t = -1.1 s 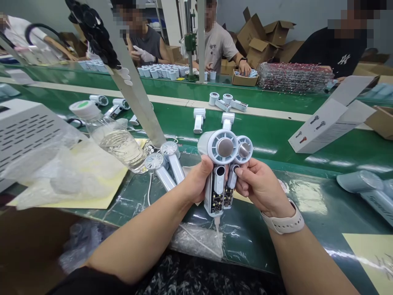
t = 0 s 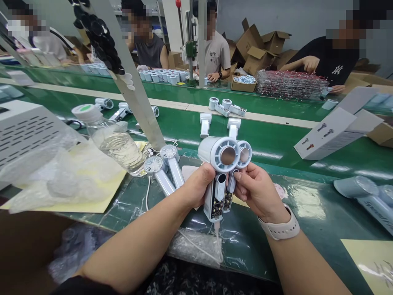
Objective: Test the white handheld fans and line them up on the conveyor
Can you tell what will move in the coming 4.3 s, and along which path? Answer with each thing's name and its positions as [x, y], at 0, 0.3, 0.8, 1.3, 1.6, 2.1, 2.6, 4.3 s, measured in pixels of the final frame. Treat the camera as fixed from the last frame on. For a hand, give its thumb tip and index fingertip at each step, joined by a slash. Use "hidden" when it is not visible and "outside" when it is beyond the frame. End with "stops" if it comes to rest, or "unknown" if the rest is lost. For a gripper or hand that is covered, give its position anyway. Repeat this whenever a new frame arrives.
white handheld fan: [217, 176] [217, 176] [220, 175] [211, 168] [206, 164] [203, 163] [202, 164] [175, 150]
white handheld fan: [236, 174] [235, 173] [234, 160] [232, 167] [229, 166] [226, 166] [224, 165] [193, 143]
clear plastic water bottle: [114, 143] [114, 143] [114, 143] [114, 143] [114, 143] [114, 143] [114, 143] [292, 209]
white charging cable: [196, 246] [198, 248] [200, 247] [199, 253] [197, 258] [195, 258] [194, 256] [183, 242]
left hand: [205, 166]/[226, 188] [206, 165]/[229, 190] [228, 182]/[240, 184] [191, 148]/[218, 173] [189, 139]/[214, 169] [187, 135]/[211, 166] [184, 135]/[210, 165] [153, 132]/[184, 145]
right hand: [231, 172]/[244, 181] [230, 174]/[244, 179] [230, 166]/[235, 173] [235, 165]/[243, 177] [239, 163]/[246, 176] [246, 160]/[248, 155] [247, 158]/[247, 168] [249, 190]/[247, 172]

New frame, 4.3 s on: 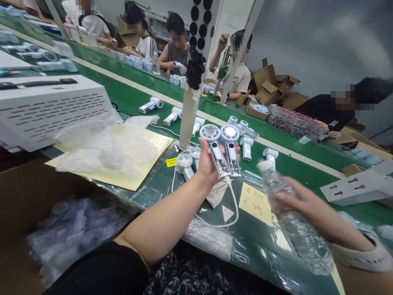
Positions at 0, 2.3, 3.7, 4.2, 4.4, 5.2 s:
white handheld fan: [215, 152] hidden [223, 155] [241, 167] [241, 167] [236, 163]
white handheld fan: [232, 150] hidden [242, 153] [254, 168] [255, 167] [250, 167]
clear plastic water bottle: [296, 220] [166, 135] stops
white charging cable: [212, 225] hidden [225, 225] [236, 223] stops
right hand: [264, 197]/[261, 184] [190, 145]/[194, 125] [224, 182]/[215, 175] [254, 176]/[254, 178] [250, 177]/[250, 179] [250, 175]/[250, 179]

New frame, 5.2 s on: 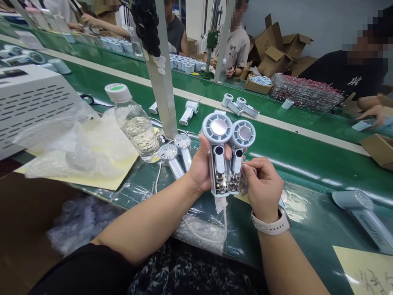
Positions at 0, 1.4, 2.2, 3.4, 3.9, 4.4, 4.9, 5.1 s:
white handheld fan: [218, 153] [231, 154] [212, 148] [236, 148] [238, 150] [234, 150] [237, 151] [234, 149]
white handheld fan: [238, 156] [249, 159] [232, 143] [273, 160] [265, 162] [262, 163] [267, 166] [268, 164]
white charging cable: [204, 239] [215, 232] [212, 220] [213, 216] stops
left hand: [205, 128]/[227, 160] [218, 138]/[236, 152] [194, 127]/[219, 151] [247, 171]/[244, 151] [248, 169]/[245, 151] [244, 164]/[239, 150] [246, 161]/[237, 155] [245, 159]/[237, 153]
right hand: [241, 164]/[241, 168] [245, 168]/[243, 184] [234, 175]/[231, 191] [264, 171]/[259, 164] [256, 174]/[254, 164] [255, 173]/[252, 165] [263, 169]/[256, 167] [266, 169]/[257, 168]

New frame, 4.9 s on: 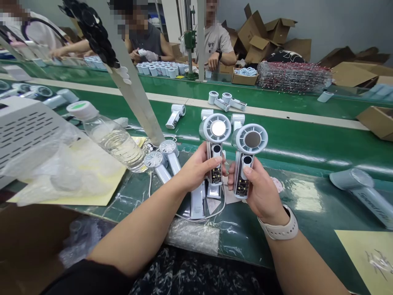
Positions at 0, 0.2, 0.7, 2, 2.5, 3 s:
white handheld fan: [216, 149] [212, 147] [211, 150] [217, 157] [221, 156] [225, 158]
white handheld fan: [247, 160] [248, 158] [252, 157] [252, 166] stops
left hand: [223, 158]/[219, 153] [223, 157]/[218, 150] [221, 152]/[212, 148] [216, 144]/[225, 161] [221, 155]/[225, 148] [222, 158]/[222, 154]
right hand: [242, 164]/[238, 163] [244, 163]/[239, 163] [251, 156]/[245, 162] [261, 155]/[248, 162] [264, 153]/[256, 144] [256, 155]/[250, 149]

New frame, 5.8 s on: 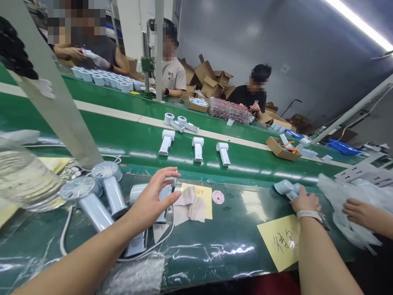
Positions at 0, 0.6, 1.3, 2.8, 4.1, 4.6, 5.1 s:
white charging cable: [135, 257] [135, 257] [135, 257] [125, 287] [127, 284] [130, 278] [128, 283]
white handheld fan: [198, 148] [186, 150] hidden hidden hidden hidden hidden
white handheld fan: [223, 153] [199, 150] hidden hidden hidden hidden hidden
left hand: [180, 189]/[179, 178] [176, 191]/[176, 182] [131, 161]/[158, 174] [79, 172]/[138, 179] [150, 191]/[149, 175] [126, 184]/[146, 178] [83, 162]/[133, 177]
right hand: [286, 191]/[293, 182] [193, 159]/[199, 159] [178, 196]/[176, 203] [141, 213]/[150, 231] [143, 211]/[151, 229] [146, 213]/[151, 228] [144, 215]/[147, 228]

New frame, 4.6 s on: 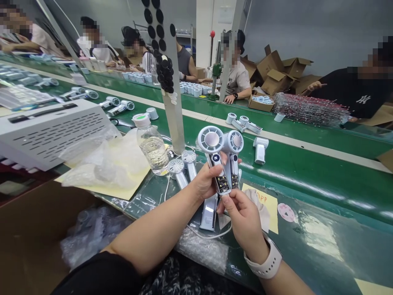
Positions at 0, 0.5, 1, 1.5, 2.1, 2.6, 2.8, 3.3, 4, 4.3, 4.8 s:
white charging cable: [208, 237] [208, 239] [210, 234] [210, 228] stops
white handheld fan: [216, 159] [204, 156] [208, 158] [230, 157] [235, 163] [235, 163] [233, 164] [230, 161] [232, 163] [233, 164] [227, 167]
white handheld fan: [233, 158] [223, 156] [226, 156] [276, 169] [267, 173] [266, 172] [262, 173] [261, 176] [261, 175] [262, 175] [246, 174]
left hand: [219, 165]/[224, 164] [192, 143]/[214, 161] [191, 148]/[219, 162] [233, 163]/[238, 164] [244, 181]/[244, 163] [242, 179]/[242, 162] [242, 180]/[242, 163] [239, 170]/[235, 160] [242, 172]/[237, 166] [238, 166]/[241, 168] [218, 150]/[235, 167]
right hand: [221, 193]/[222, 207] [221, 194]/[221, 205] [230, 187]/[229, 202] [255, 180]/[259, 169] [261, 179]/[255, 174] [258, 179]/[255, 174] [254, 182]/[253, 174] [254, 178]/[251, 176] [254, 179]/[252, 175] [255, 178]/[251, 169] [254, 186]/[259, 193]

